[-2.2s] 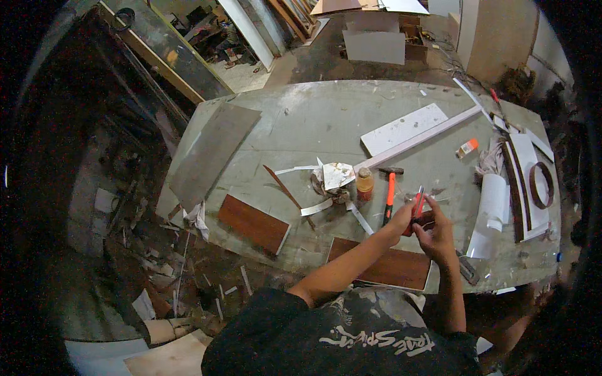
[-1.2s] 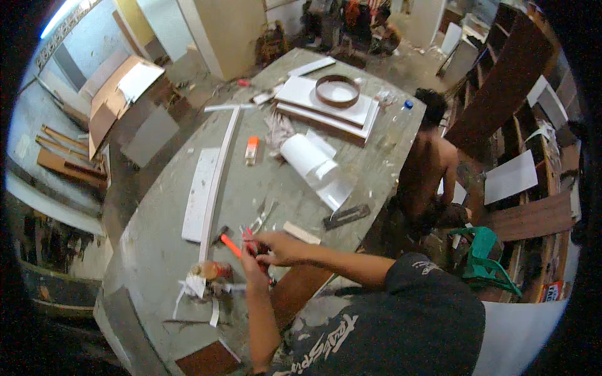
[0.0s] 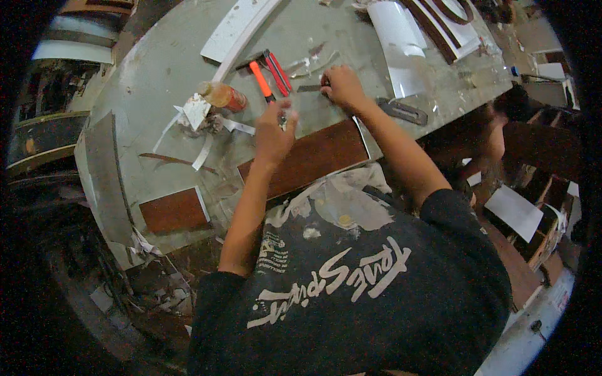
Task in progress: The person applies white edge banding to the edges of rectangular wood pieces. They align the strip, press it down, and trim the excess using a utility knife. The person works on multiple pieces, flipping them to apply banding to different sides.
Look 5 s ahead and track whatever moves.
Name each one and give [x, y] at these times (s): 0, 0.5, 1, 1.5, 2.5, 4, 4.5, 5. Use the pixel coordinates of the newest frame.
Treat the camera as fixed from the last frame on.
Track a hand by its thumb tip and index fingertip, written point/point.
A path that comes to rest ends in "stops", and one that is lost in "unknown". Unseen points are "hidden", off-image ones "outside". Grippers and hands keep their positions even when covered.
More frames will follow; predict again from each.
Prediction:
snap-off knife blade: [312, 88] [311, 86] [309, 87] [317, 90] [375, 140] [341, 91] [327, 76] [330, 79]
long brown wood panel with white edging: [306, 160] [304, 163] [305, 167] [300, 166] [303, 178] [318, 134] [310, 114] [312, 117]
left hand: [298, 121]/[287, 102] [346, 170]/[333, 125] [340, 180]/[343, 136] [334, 174]/[341, 136] [353, 160]/[346, 134] [338, 120]/[326, 90] [335, 98]/[312, 70] [338, 106]/[321, 78]
right hand: [323, 89]/[326, 83] [323, 90]/[324, 82] [322, 89]/[317, 81] [326, 92]/[323, 87] [381, 145]/[381, 138] [346, 92]/[346, 85] [331, 73]/[332, 68] [334, 75]/[335, 71]

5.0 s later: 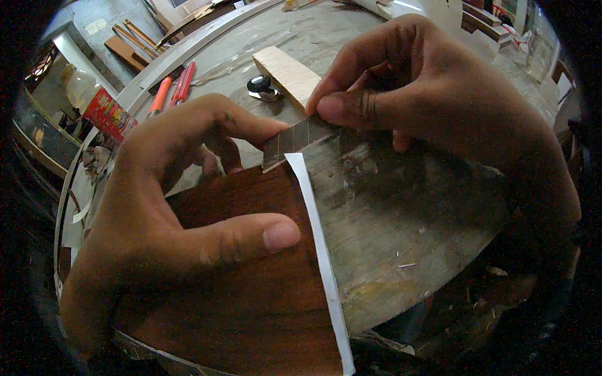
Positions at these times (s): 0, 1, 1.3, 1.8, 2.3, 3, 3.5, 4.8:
snap-off knife blade: [306, 137] [316, 169] [316, 182] [325, 198] [305, 250] [321, 276] [367, 337] outside
long brown wood panel with white edging: [240, 282] [245, 306] [245, 308] [243, 303] [252, 317] [280, 341] [309, 307] [337, 347]
thin white edge banding offcut: hidden hidden hidden hidden hidden hidden [383, 313] [406, 372]
left hand: [336, 253]/[283, 143] [330, 295]/[278, 169] [306, 268]/[258, 167] [292, 331]/[271, 195] [287, 342]/[284, 263] [269, 352]/[251, 308] [299, 357]/[301, 336] outside
right hand: [320, 118]/[332, 117] [337, 159]/[348, 148] [337, 180]/[350, 167] [344, 190]/[365, 178] [325, 245]/[360, 227] [346, 257]/[381, 246] [391, 347]/[430, 330] outside/[449, 369]

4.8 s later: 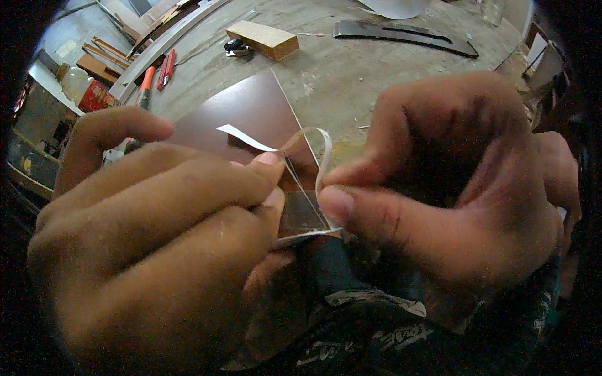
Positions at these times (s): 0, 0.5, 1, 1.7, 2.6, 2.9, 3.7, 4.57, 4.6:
snap-off knife blade: [306, 211] [310, 176] [487, 118] [409, 241] [425, 263] [432, 272] [438, 312] [466, 131] [466, 131]
long brown wood panel with white edging: [240, 141] [213, 213] stops
thin white edge banding offcut: [301, 136] [292, 233] [471, 134] [423, 229] hidden hidden hidden hidden hidden
left hand: [259, 258]/[250, 207] [300, 159]/[268, 44] [339, 262]/[332, 170] [318, 288]/[318, 257] [392, 346]/[396, 342] outside/[333, 356] [356, 337]/[378, 309] [332, 368]/[350, 330] [333, 370]/[350, 331]
right hand: [340, 197]/[380, 154] [355, 153]/[364, 145] [506, 142]/[499, 130] [421, 247]/[430, 239] [389, 335]/[382, 332] [444, 268]/[448, 258] [449, 318]/[445, 320] [448, 190]/[482, 149] [446, 232]/[492, 195]

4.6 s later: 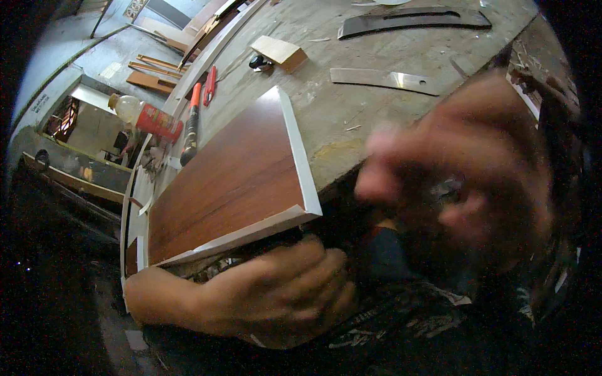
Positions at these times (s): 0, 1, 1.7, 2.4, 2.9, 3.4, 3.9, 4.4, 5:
long brown wood panel with white edging: [235, 179] [231, 185] [227, 190] [222, 183] [221, 183] [222, 183] [222, 185] [227, 182] [229, 185]
left hand: [316, 313]/[338, 278] [315, 263]/[320, 243] [311, 271]/[316, 244] [310, 276]/[323, 250] [308, 271]/[318, 247] [317, 260]/[315, 247] [329, 275]/[330, 260] [325, 273]/[327, 256] [326, 266]/[338, 245]
right hand: [377, 166]/[382, 119] [338, 223]/[332, 203] [338, 207]/[334, 193] [338, 192]/[322, 184] [335, 184]/[326, 175] [331, 188]/[315, 172] [335, 175]/[309, 171] [310, 190]/[333, 159] [308, 195]/[341, 167]

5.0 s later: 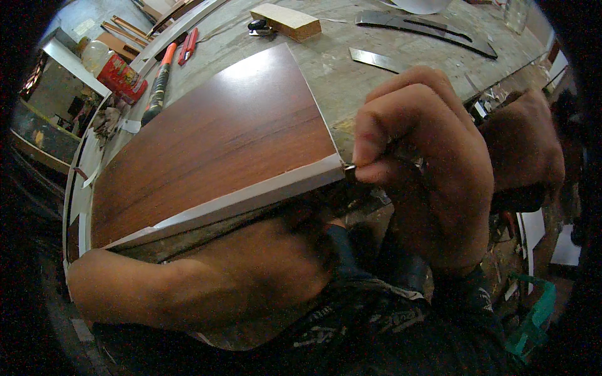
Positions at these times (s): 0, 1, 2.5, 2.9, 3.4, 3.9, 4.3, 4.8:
snap-off knife blade: [381, 61] [381, 61] [381, 61] [381, 61] [381, 61] [433, 53] [315, 50] [266, 52]
long brown wood panel with white edging: [224, 146] [228, 156] [232, 136] [241, 99] [243, 88] [266, 92] [264, 121] [235, 98]
left hand: [303, 260]/[315, 237] [296, 250]/[297, 231] [264, 349]/[288, 299] [299, 246]/[292, 137] [301, 251]/[333, 142] [252, 258]/[262, 122] [269, 201]/[267, 61] [249, 187]/[274, 23]
right hand: [336, 169]/[374, 142] [341, 169]/[362, 170] [317, 241]/[375, 235] [357, 245]/[385, 211] [436, 137]/[456, 79] [460, 92]/[463, 72] [369, 59]/[367, 52] [286, 29]/[310, 42]

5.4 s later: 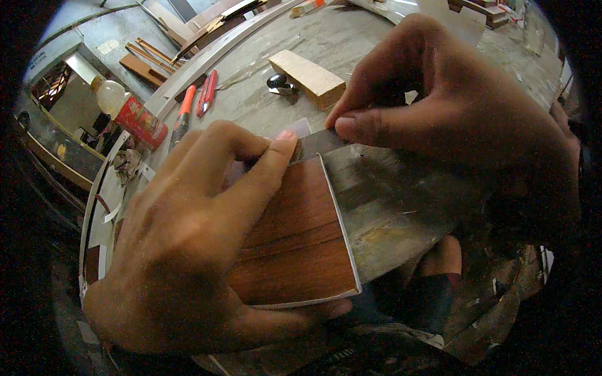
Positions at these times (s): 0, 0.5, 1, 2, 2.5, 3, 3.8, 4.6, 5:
snap-off knife blade: [318, 144] [323, 163] [327, 180] [345, 255] [353, 291] [369, 289] hidden hidden hidden
long brown wood panel with white edging: [277, 230] [286, 234] [296, 237] [246, 211] [246, 215] [294, 179] [313, 212] [270, 203] [310, 190]
left hand: [296, 296]/[293, 140] [318, 313]/[315, 162] [305, 305]/[287, 169] [310, 295]/[309, 245] [303, 312]/[308, 290] [370, 326]/[363, 273] [308, 175]/[266, 174] [295, 321]/[279, 248] [360, 256]/[316, 175]
right hand: [350, 142]/[351, 127] [329, 160]/[346, 146] [351, 170]/[377, 111] [386, 254]/[388, 229] [393, 299]/[393, 279] [411, 281]/[416, 263] [435, 199]/[437, 199] [409, 209]/[409, 209] [409, 211]/[409, 210]

